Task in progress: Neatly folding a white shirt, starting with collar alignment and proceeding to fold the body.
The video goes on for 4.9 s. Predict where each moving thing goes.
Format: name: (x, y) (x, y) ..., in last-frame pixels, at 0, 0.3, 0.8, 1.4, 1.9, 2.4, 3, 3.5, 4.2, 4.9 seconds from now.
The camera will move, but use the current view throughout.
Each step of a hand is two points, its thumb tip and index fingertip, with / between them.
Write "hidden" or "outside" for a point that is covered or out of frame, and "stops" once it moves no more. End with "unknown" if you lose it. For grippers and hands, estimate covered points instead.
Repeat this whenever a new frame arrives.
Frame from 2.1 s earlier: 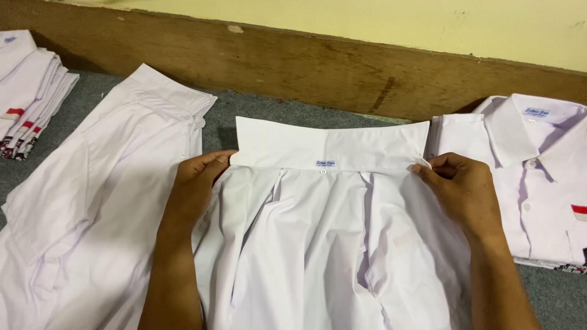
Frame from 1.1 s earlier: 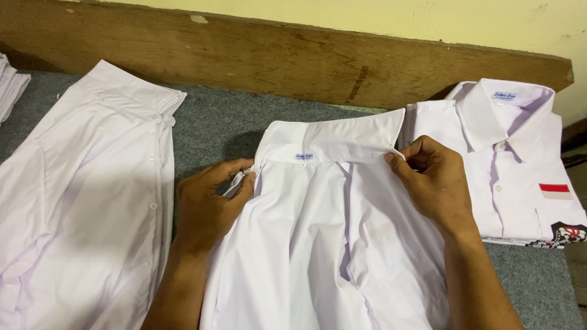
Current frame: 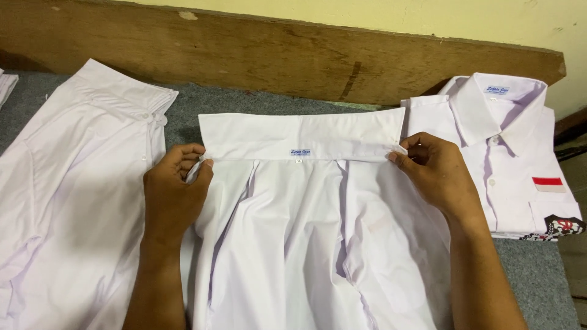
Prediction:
white collared shirt: (314, 233) (314, 231) (313, 240) (310, 246) (307, 254) (306, 255) (303, 259) (302, 241) (302, 242) (303, 228)
left hand: (206, 162)/(205, 151) (206, 166)/(206, 153) (193, 165)/(197, 171) (204, 182)/(211, 172) (296, 205)/(299, 173) (284, 208)/(275, 174) (227, 219)/(228, 175) (203, 149)/(204, 145) (203, 130)/(206, 119) (204, 122)/(206, 115)
right hand: (392, 158)/(395, 153) (398, 160)/(399, 146) (411, 155)/(407, 154) (409, 160)/(397, 165) (298, 210)/(300, 181) (320, 210)/(327, 173) (372, 194)/(359, 179) (374, 165)/(389, 141) (381, 121)/(386, 117) (378, 116)/(383, 116)

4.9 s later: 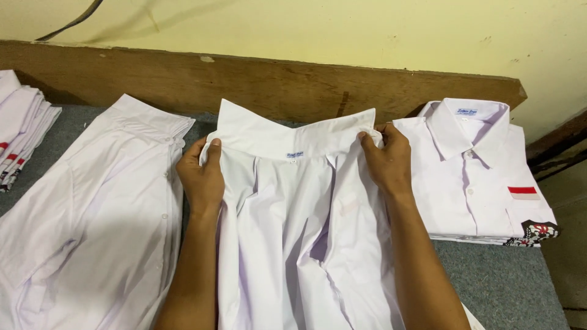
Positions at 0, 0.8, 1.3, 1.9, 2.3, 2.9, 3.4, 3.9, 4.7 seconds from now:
left hand: (217, 141)/(218, 136) (214, 153)/(217, 148) (242, 164)/(233, 156) (232, 160)/(232, 159) (229, 159)/(211, 134) (293, 184)/(288, 162) (294, 179)/(285, 153) (233, 158)/(213, 140) (219, 157)/(214, 151)
right hand: (363, 135)/(368, 134) (376, 145)/(372, 138) (357, 152)/(362, 141) (367, 155)/(363, 146) (364, 146)/(373, 133) (298, 166)/(294, 158) (300, 165)/(296, 155) (358, 146)/(366, 141) (360, 160)/(375, 131)

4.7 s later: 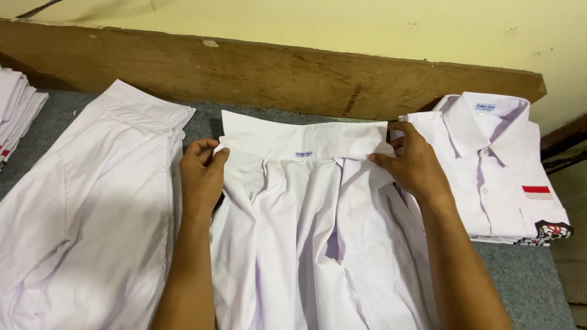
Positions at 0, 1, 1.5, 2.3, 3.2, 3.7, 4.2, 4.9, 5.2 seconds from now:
white collared shirt: (310, 235) (304, 217) (304, 230) (315, 251) (317, 243) stops
left hand: (224, 152)/(218, 146) (210, 109)/(208, 99) (242, 153)/(234, 146) (306, 164)/(302, 155) (308, 174)/(310, 161) (303, 172)/(303, 159) (305, 175)/(305, 166) stops
right hand: (375, 158)/(391, 127) (382, 114)/(380, 93) (355, 143)/(361, 143) (317, 162)/(314, 162) (313, 178)/(310, 181) (317, 174)/(317, 174) (310, 176)/(312, 174) (312, 176)/(309, 173) (308, 178)/(308, 174)

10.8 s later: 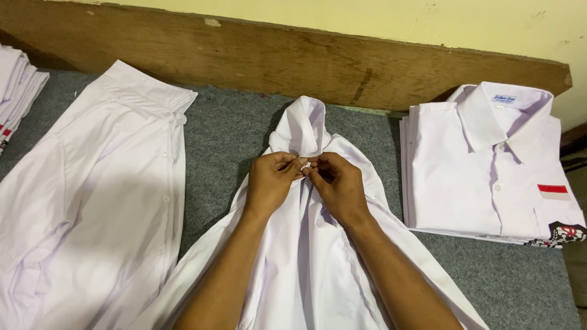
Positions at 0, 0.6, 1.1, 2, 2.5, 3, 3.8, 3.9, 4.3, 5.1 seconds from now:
left hand: (305, 161)/(306, 161) (299, 158)/(305, 164) (302, 160)/(307, 167) (300, 167)/(309, 172) (302, 168)/(309, 167) (304, 173)/(307, 163) (295, 152)/(266, 133) (299, 154)/(272, 141) (279, 150)/(276, 148) (293, 180)/(289, 172)
right hand: (304, 172)/(311, 161) (305, 173)/(310, 163) (307, 172)/(310, 164) (302, 176)/(306, 165) (308, 174)/(310, 163) (307, 168)/(313, 162) (327, 161)/(320, 162) (327, 163)/(319, 163) (322, 152)/(319, 159) (330, 162)/(329, 144)

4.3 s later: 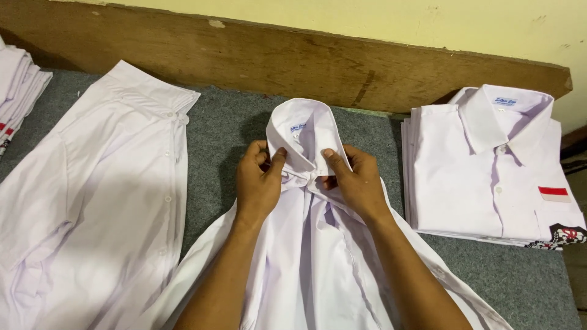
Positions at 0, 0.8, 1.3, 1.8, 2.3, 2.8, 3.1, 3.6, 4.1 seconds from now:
white collared shirt: (314, 238) (317, 242) (318, 241) (318, 252) (317, 261) (319, 259) (318, 255) (317, 251) (317, 244)
left hand: (282, 151)/(280, 149) (297, 181)/(293, 173) (286, 164)/(264, 120) (294, 165)/(296, 157) (283, 163)/(288, 178) (288, 160)/(292, 172) (288, 172)/(286, 172) (271, 156)/(279, 160) (278, 172)/(283, 173)
right hand: (326, 153)/(323, 160) (333, 163)/(332, 146) (341, 146)/(327, 139) (319, 155)/(331, 131) (333, 176)/(333, 195) (317, 169)/(330, 195) (319, 161)/(318, 172) (331, 158)/(329, 163) (337, 143)/(332, 146)

